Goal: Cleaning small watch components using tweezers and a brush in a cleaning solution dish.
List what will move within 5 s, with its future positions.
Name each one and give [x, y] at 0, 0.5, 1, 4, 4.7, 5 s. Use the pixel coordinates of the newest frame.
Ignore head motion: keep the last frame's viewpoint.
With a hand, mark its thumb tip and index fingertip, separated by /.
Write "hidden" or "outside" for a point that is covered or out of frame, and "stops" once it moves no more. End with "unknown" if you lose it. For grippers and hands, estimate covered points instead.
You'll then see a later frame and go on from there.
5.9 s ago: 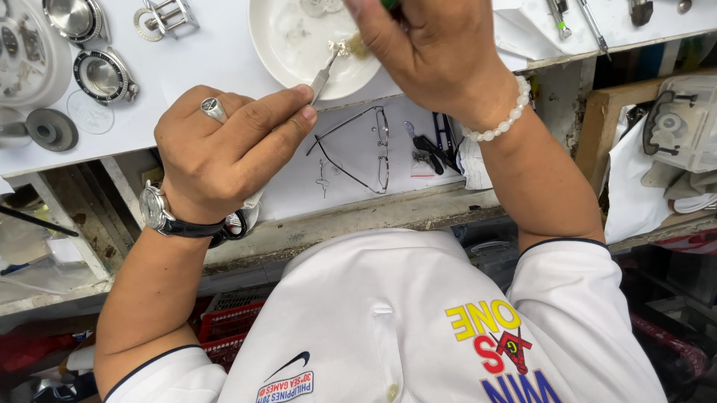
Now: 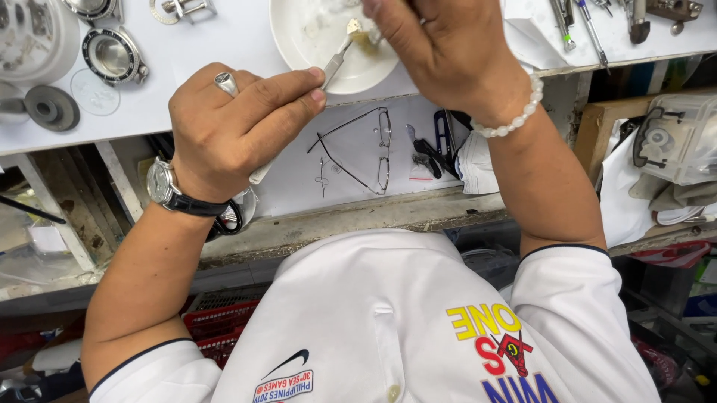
metal tweezers: [328, 74] [327, 70] [327, 81] [234, 93] [231, 81] [234, 68]
left hand: [313, 83]/[312, 97] [314, 81]/[314, 92] [303, 105]/[311, 112] [268, 79]/[246, 65] [264, 66]/[243, 54] [269, 56]/[248, 41]

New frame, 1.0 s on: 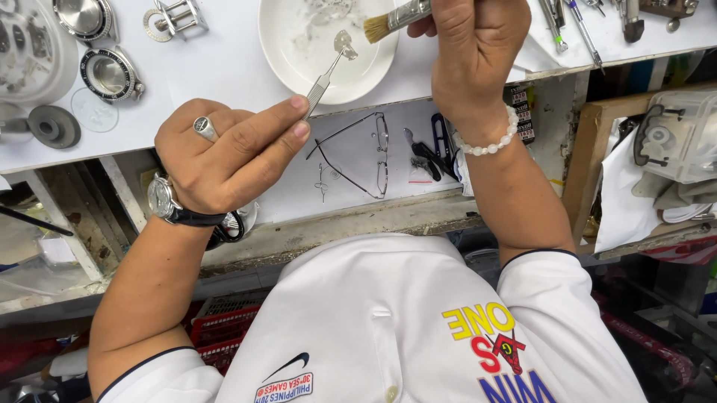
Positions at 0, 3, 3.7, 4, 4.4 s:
metal tweezers: [315, 95] [224, 111] [221, 99] [224, 86] [223, 86]
green-handled brush: [421, 9] [468, 1] outside outside outside
left hand: [293, 119]/[301, 126] [257, 96]/[235, 83] [252, 84]/[232, 73] [258, 74]/[237, 60] [256, 73]/[235, 61]
right hand: outside [396, 3]/outside unknown

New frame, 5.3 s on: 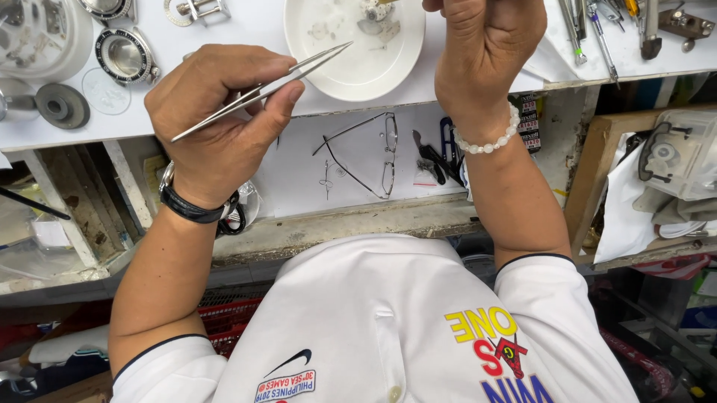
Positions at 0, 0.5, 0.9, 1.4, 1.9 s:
metal tweezers: [261, 92] [260, 82] [267, 78] [268, 99] [261, 98]
green-handled brush: outside [398, 3] [411, 1] [410, 4] hidden
left hand: [297, 80]/[280, 68] [291, 70]/[273, 56] [297, 63]/[279, 53] [303, 86]/[287, 75] [294, 90]/[278, 75]

